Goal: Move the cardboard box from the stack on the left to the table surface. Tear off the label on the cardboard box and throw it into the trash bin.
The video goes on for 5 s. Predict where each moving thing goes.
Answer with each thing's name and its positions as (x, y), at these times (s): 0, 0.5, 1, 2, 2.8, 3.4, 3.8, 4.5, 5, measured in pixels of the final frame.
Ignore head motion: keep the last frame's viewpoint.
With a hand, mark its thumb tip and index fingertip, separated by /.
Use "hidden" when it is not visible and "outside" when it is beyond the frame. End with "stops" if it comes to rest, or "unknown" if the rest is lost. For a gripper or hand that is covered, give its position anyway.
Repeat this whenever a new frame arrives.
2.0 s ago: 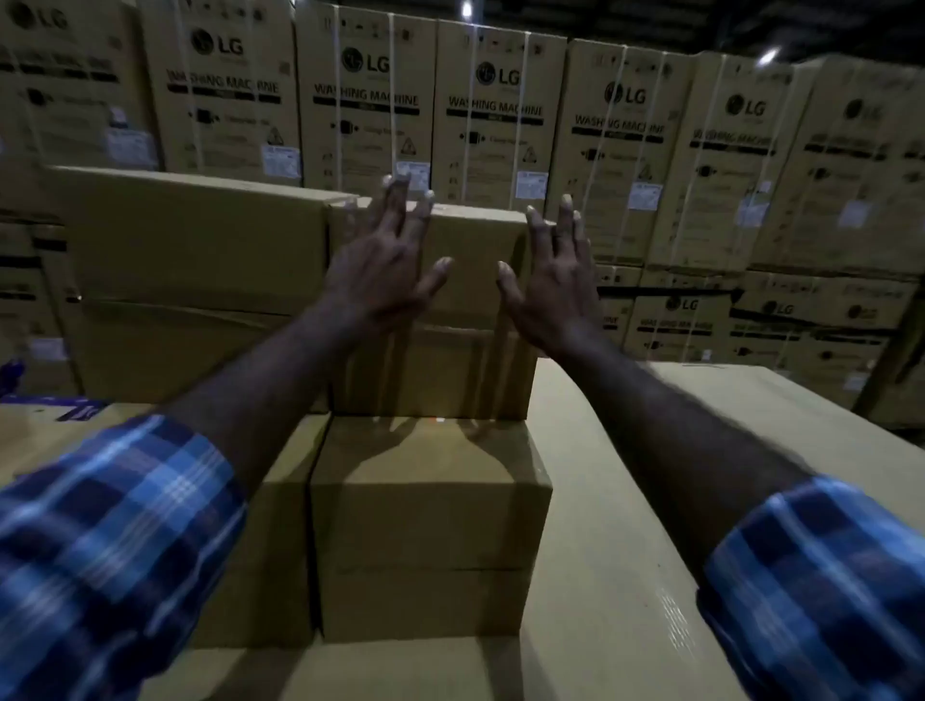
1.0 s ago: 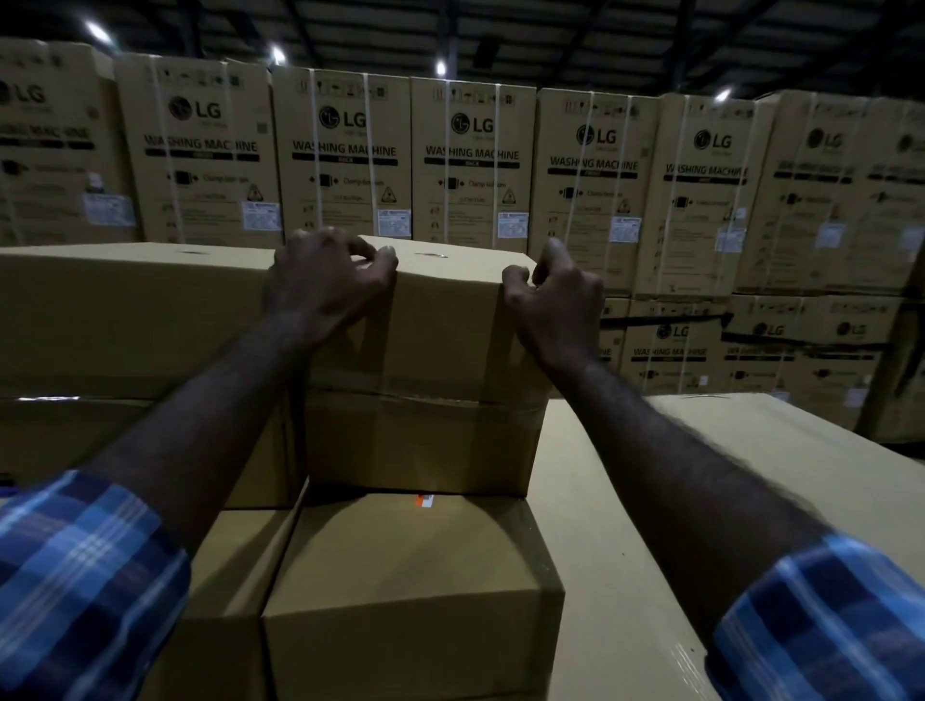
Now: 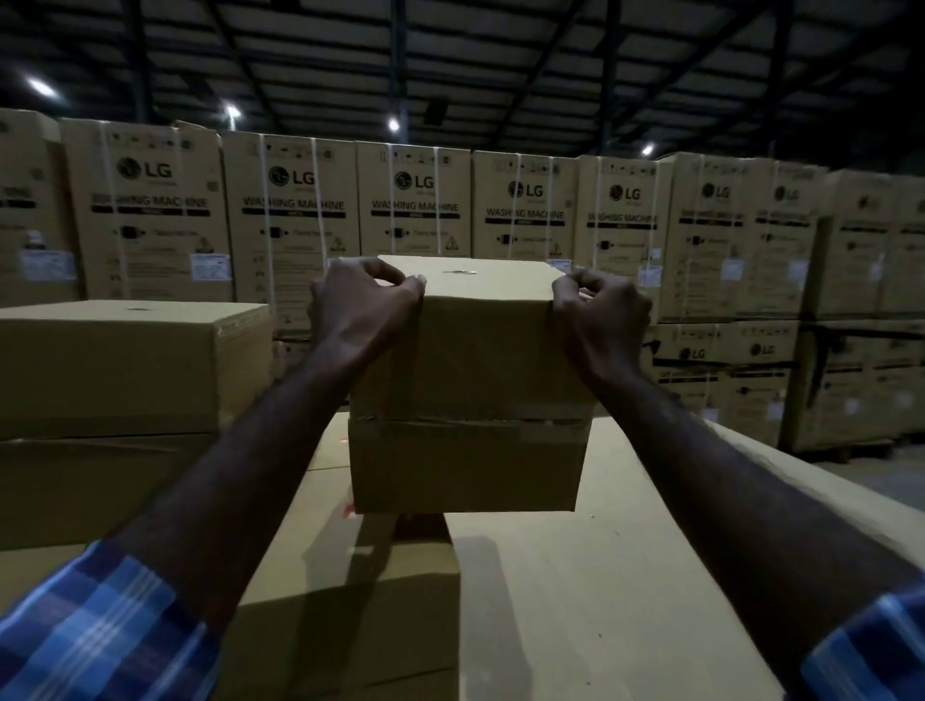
small taped cardboard box: (471, 383) (691, 465) (753, 612) (688, 624) stops
orange and white barcode label: (460, 272) (669, 344) (726, 489) (664, 534) (649, 534) stops
left hand: (419, 272)/(405, 268) (653, 347)/(621, 342) (724, 511)/(680, 498) (669, 566)/(620, 524) (653, 555)/(612, 518) stops
right hand: (569, 272)/(564, 272) (787, 345)/(766, 347) (826, 504)/(812, 491) (744, 555)/(727, 542) (659, 520)/(649, 507) (659, 545)/(634, 522) (658, 540)/(637, 525) (671, 544)/(625, 513) (659, 542)/(626, 519)

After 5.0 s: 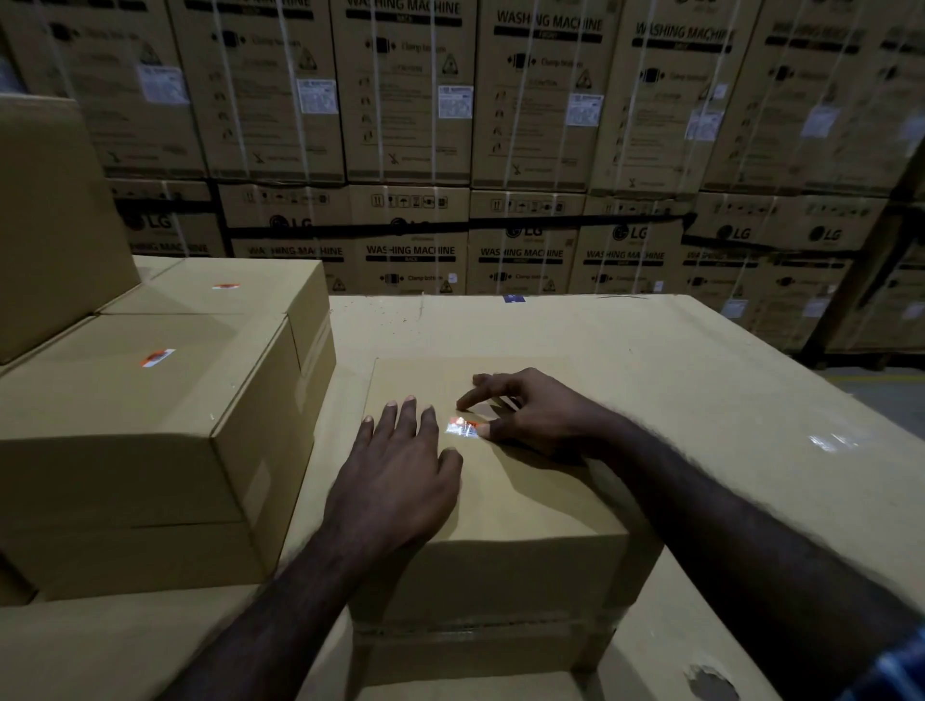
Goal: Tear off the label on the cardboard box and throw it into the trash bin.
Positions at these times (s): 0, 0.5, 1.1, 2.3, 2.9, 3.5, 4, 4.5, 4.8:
small taped cardboard box: (491, 515) (491, 515) (491, 515) (491, 515) (491, 515) (490, 518) (481, 515) (541, 494) (671, 492)
orange and white barcode label: (464, 426) (465, 427) (485, 390) (494, 432) (510, 442) (598, 424) (613, 427) (701, 405) outside
left hand: (455, 444)/(436, 397) (455, 444)/(434, 398) (455, 443)/(433, 396) (455, 444)/(434, 397) (453, 442)/(434, 396) (454, 437)/(426, 390) (433, 441)/(381, 384) (493, 400)/(452, 340) (639, 397)/(582, 336)
right hand: (482, 429)/(456, 400) (481, 432)/(452, 411) (484, 388)/(481, 392) (485, 409)/(482, 423) (500, 418)/(502, 433) (595, 404)/(593, 423) (607, 411)/(598, 422) (695, 385)/(676, 398) (913, 397)/(884, 412)

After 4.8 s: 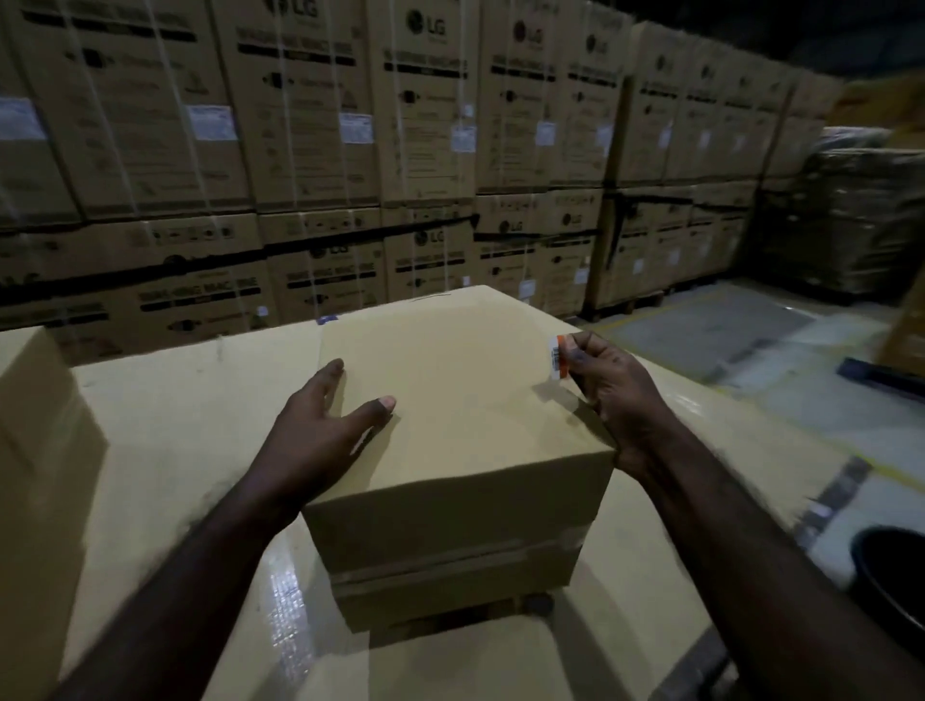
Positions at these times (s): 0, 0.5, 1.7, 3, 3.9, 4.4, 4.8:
small taped cardboard box: (451, 460) (688, 452) (658, 387) (469, 470) stops
orange and white barcode label: (561, 357) (792, 362) (706, 322) outside outside outside outside
left hand: (388, 390)/(337, 347) (634, 384)/(563, 346) (629, 351)/(571, 331) outside outside stops
right hand: (560, 336)/(549, 352) (790, 346)/(786, 360) (702, 313)/(709, 321) outside outside outside outside

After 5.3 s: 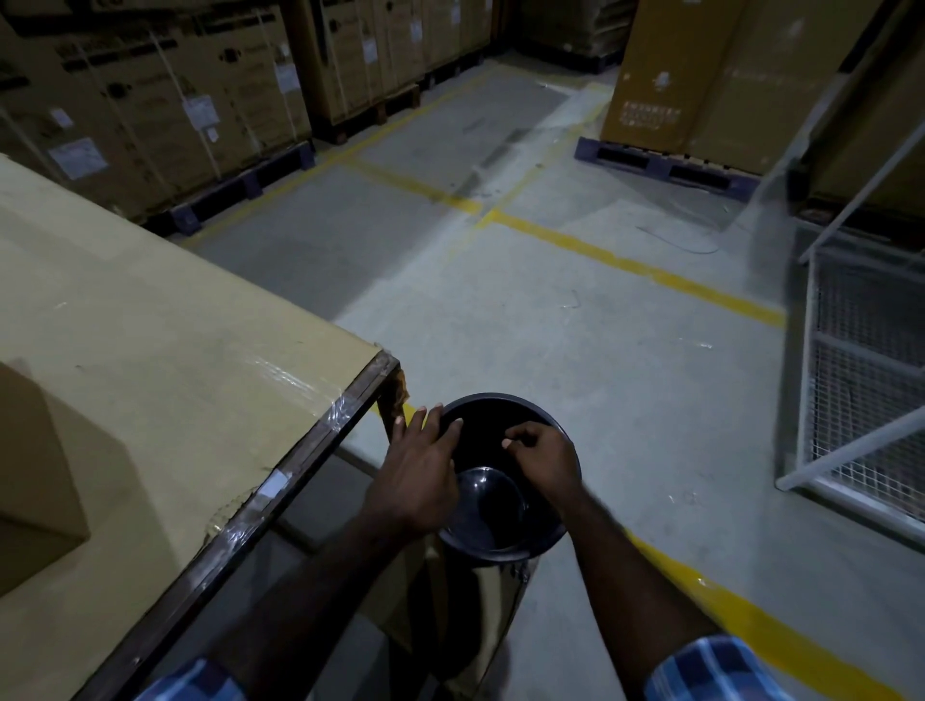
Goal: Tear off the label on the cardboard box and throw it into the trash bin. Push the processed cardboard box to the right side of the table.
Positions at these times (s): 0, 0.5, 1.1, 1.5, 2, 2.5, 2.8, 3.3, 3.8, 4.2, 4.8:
small taped cardboard box: (29, 484) (29, 484) (29, 484) outside outside (28, 289) (17, 255) (12, 245) outside stops
left hand: (449, 459)/(458, 409) (380, 370)/(380, 317) outside outside outside outside outside outside outside unknown
right hand: (507, 444)/(506, 437) (417, 323)/(415, 321) outside outside outside outside outside outside outside unknown

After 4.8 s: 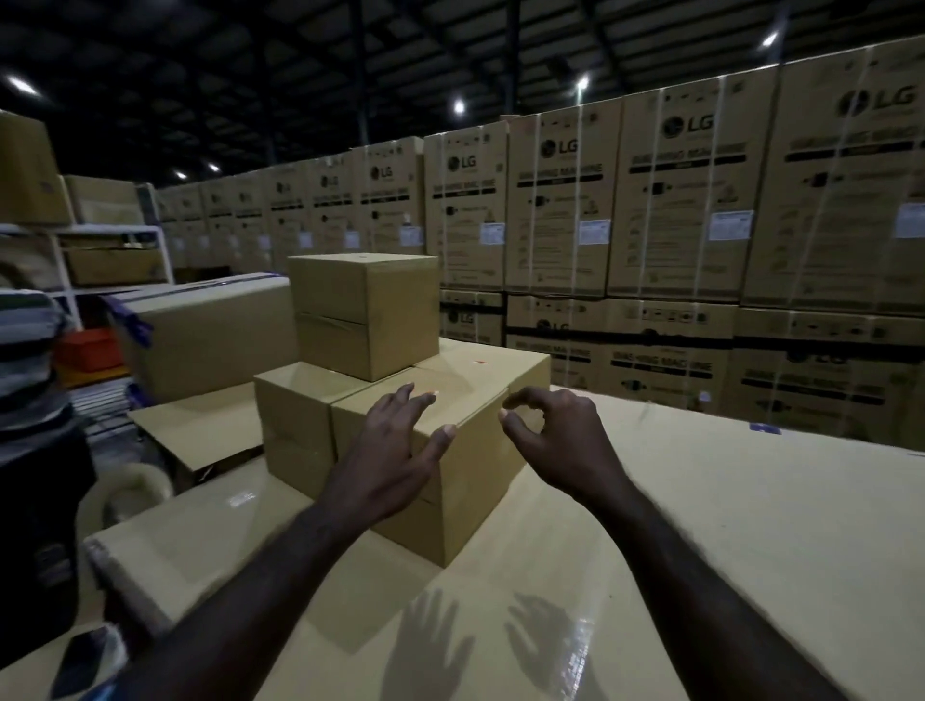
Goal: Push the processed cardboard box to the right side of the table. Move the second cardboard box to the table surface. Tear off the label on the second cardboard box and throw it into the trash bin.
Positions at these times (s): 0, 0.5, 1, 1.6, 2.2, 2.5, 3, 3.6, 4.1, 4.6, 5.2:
small taped cardboard box: (366, 314) (366, 314) (366, 314) (346, 318) (348, 284) (368, 258) (468, 271) (689, 401) (729, 522) (761, 569) (763, 566)
orange and white barcode label: hidden (361, 256) (361, 256) (354, 256) (353, 223) (364, 193) (468, 184) (708, 287) (735, 405) (764, 474) (770, 483)
left hand: (450, 424)/(436, 385) (389, 343)/(378, 319) (332, 292)/(326, 270) (296, 254)/(298, 252) (287, 218)/(291, 216) (298, 203)/(300, 197) (387, 199)/(389, 186) (601, 294)/(596, 277) (647, 413)/(638, 389) (688, 495)/(690, 489) (737, 479)/(720, 460)
right hand: (501, 412)/(503, 406) (423, 347)/(427, 343) (359, 291)/(373, 281) (346, 254)/(367, 255) (357, 229)/(376, 227) (377, 193)/(394, 193) (502, 183)/(522, 181) (809, 300)/(831, 300) (842, 446)/(860, 445) (883, 554)/(894, 541) (814, 488)/(807, 475)

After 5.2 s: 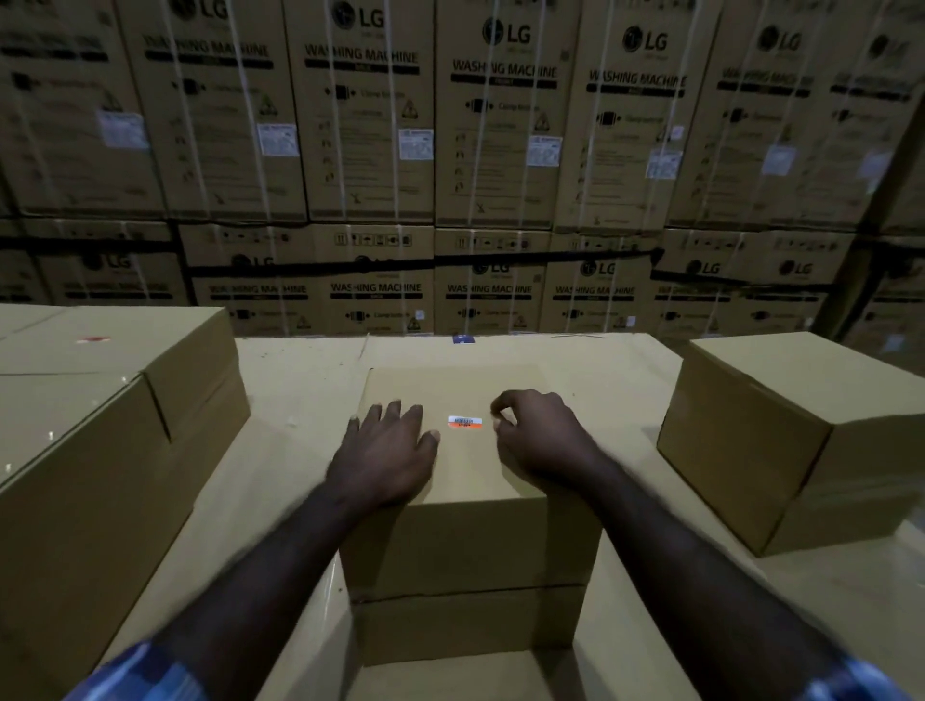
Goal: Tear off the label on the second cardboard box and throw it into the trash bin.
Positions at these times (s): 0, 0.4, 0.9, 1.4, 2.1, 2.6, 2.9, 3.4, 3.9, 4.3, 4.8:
orange and white barcode label: (464, 422) (464, 422) (464, 422) (456, 423) (459, 424) (457, 423) (453, 425) (460, 412) (472, 431) (491, 424) (498, 425)
right hand: (498, 418)/(491, 402) (505, 422)/(479, 408) (488, 417)/(493, 375) (465, 405)/(443, 393) (471, 407)/(445, 412) (470, 416)/(433, 403) (457, 417)/(444, 408) (459, 392)/(449, 389) (471, 405)/(465, 415) (489, 392)/(482, 401) (496, 401)/(489, 412)

